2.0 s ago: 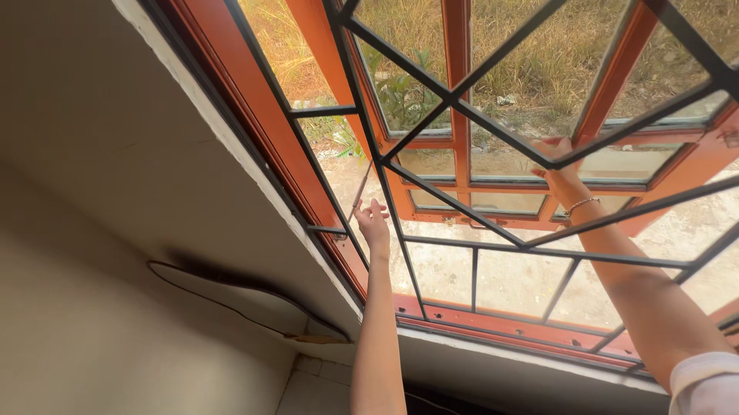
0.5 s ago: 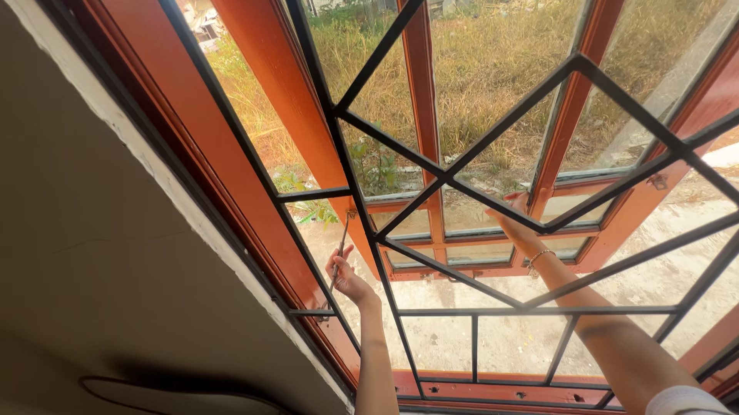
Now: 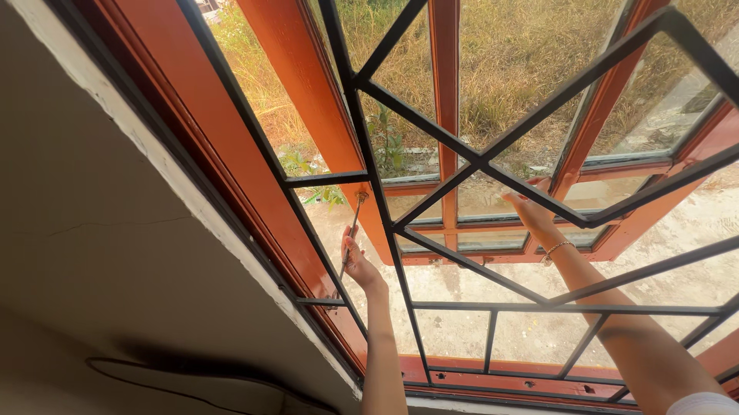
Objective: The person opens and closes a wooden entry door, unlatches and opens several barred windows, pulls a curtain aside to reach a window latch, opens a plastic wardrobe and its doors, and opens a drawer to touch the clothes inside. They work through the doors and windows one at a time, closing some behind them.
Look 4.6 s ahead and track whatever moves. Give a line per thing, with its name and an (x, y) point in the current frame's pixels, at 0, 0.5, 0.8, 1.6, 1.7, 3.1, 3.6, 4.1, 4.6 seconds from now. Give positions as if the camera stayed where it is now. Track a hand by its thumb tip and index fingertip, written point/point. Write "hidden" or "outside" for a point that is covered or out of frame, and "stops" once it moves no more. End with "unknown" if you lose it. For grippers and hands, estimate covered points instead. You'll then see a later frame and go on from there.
red wooden window sash: (508, 127) (520, 131) (519, 127) (525, 174) (522, 183) (504, 250) (503, 248) (508, 260) (512, 267)
metal window stay hook: (349, 242) (336, 249) (372, 265) (372, 306) (354, 308) hidden hidden hidden hidden
metal window bolt latch: (547, 261) (547, 261) (547, 261) (547, 261) (547, 261) (591, 378) stops
metal window bolt latch: (436, 263) (436, 263) (436, 263) (436, 263) (436, 263) (436, 263) (436, 263) (436, 263) (435, 364)
left hand: (347, 238)/(350, 226) (335, 240)/(341, 226) (372, 250)/(388, 242) (401, 313)/(392, 307) (417, 329)/(408, 319) (479, 380)/(480, 372) (479, 378)/(478, 368) (489, 381)/(485, 367) (488, 383)/(487, 371)
right hand: (504, 193)/(528, 183) (512, 196)/(536, 187) (513, 198)/(536, 187) (541, 228)/(546, 218) (553, 224)/(548, 221) (584, 371)/(597, 370) (589, 383)/(595, 387) (468, 389)/(460, 394) (471, 361)/(456, 358)

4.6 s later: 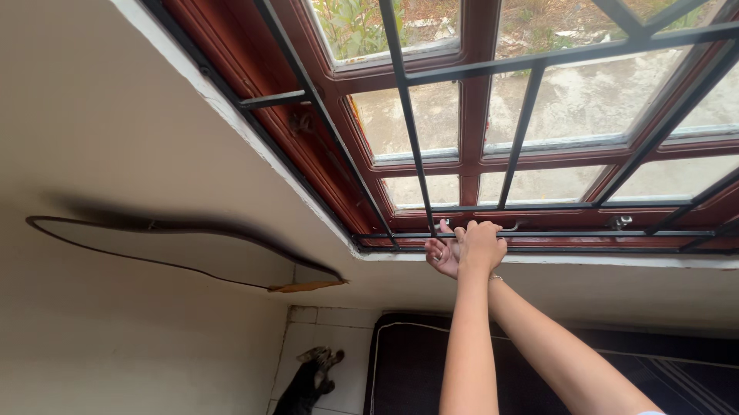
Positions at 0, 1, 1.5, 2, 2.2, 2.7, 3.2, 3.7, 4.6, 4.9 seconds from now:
red wooden window sash: (543, 110) (544, 45) (544, 45) hidden hidden hidden hidden hidden hidden hidden
left hand: (501, 242)/(500, 231) (416, 215)/(415, 213) (168, 379)/(178, 371) unknown
right hand: (482, 225)/(466, 223) (445, 208)/(438, 218) (247, 265)/(249, 276) outside unknown

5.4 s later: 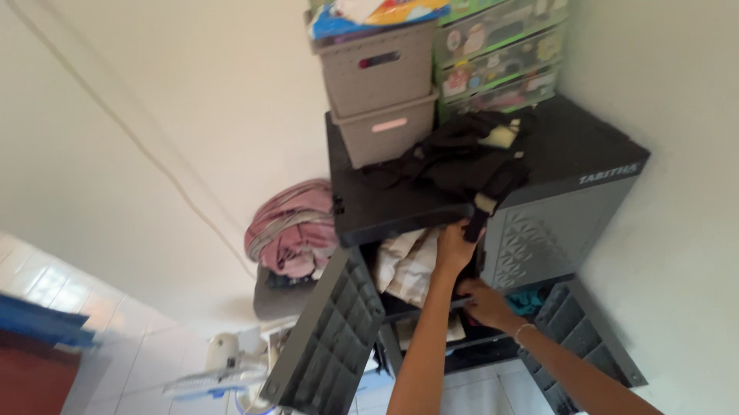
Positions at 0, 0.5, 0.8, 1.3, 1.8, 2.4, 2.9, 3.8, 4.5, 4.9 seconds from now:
grey plastic wardrobe door: (327, 334) (308, 357) (384, 326) (420, 276) (416, 267) (415, 272) (412, 284) stops
grey plastic wardrobe door: (583, 337) (583, 337) (583, 337) (583, 337) (583, 337) (583, 337) (598, 343) (529, 328) (522, 318) (522, 318)
grey plastic wardrobe door: (389, 352) (389, 352) (389, 352) (389, 352) (389, 352) (389, 352) (389, 352) (389, 352) (389, 352) (401, 387)
left hand: (483, 230)/(475, 222) (368, 235)/(368, 227) (368, 257)/(350, 237) (429, 215)/(407, 192) (429, 219)/(412, 201) (446, 227)/(424, 209) (488, 282)/(468, 264) (480, 298)/(474, 277) (478, 303)/(473, 283) (474, 302)/(468, 285)
right hand: (455, 304)/(454, 288) (323, 311)/(313, 291) (385, 316)/(376, 288) (473, 236)/(483, 218) (455, 297)/(463, 286) (503, 309)/(507, 289) (604, 324)/(612, 309) (491, 306)/(504, 290) (475, 351)/(474, 336) (431, 376)/(431, 354)

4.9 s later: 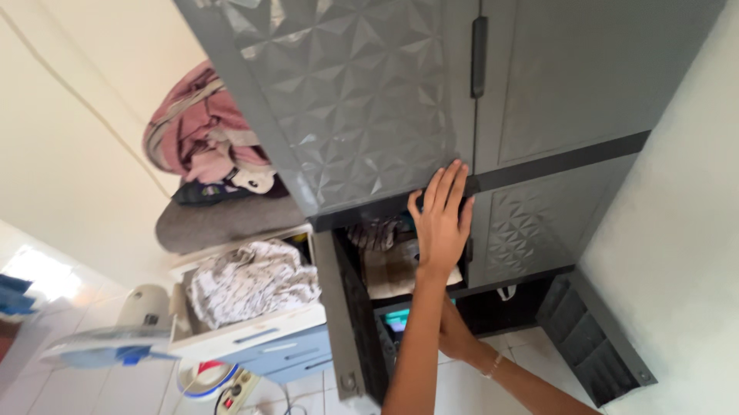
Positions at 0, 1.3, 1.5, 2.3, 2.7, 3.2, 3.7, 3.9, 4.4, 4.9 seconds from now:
grey plastic wardrobe door: (356, 317) (398, 265) (395, 265) (395, 256) (397, 269) stops
grey plastic wardrobe door: (595, 337) (595, 337) (595, 337) (595, 337) (583, 329) (521, 318) (524, 317) (531, 315) (531, 315) hidden
grey plastic wardrobe door: hidden (376, 371) (376, 371) (376, 371) (375, 369) (416, 353) (419, 332) stops
white plastic drawer: (248, 300) (248, 300) (248, 300) (248, 300) (248, 300) (248, 300) (248, 300) (248, 300) (248, 300) (267, 296)
white patterned cloth: (252, 284) (252, 284) (252, 284) (252, 284) (252, 284) (252, 284) (252, 284) (252, 284) (270, 284) (281, 268)
left hand: (472, 198)/(463, 166) (441, 205)/(418, 183) (443, 205)/(420, 183) (437, 220)/(421, 197) (356, 345)/(327, 347) (408, 336)/(402, 333) (417, 314)/(414, 309) (391, 340)/(373, 341) (268, 296)/(234, 283) (276, 274)/(253, 264)
right hand: (411, 316)/(412, 288) (455, 231)/(450, 210) (456, 234)/(449, 212) (454, 297)/(460, 278) (595, 345)/(626, 322) (507, 318)/(517, 308) (491, 306)/(493, 297) (453, 331)/(453, 320) (273, 317)/(269, 287) (283, 291)/(278, 272)

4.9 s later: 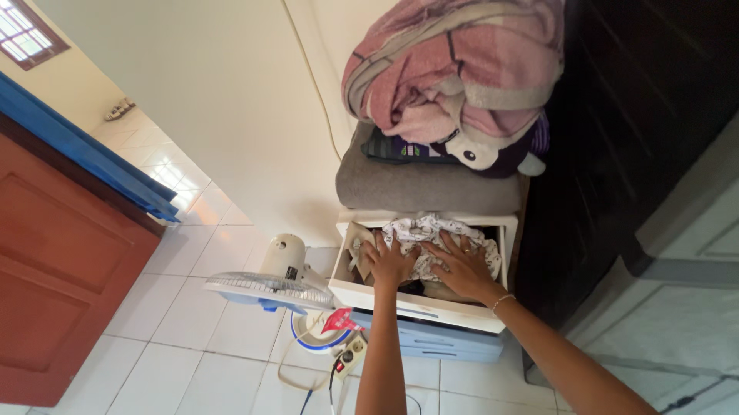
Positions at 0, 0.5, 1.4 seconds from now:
white patterned cloth: (436, 244) (442, 249) (450, 253)
left hand: (423, 247)/(394, 229) (431, 255)/(403, 237) (438, 248)/(431, 233)
right hand: (431, 269)/(425, 245) (438, 267)/(436, 237) (456, 288)/(461, 246)

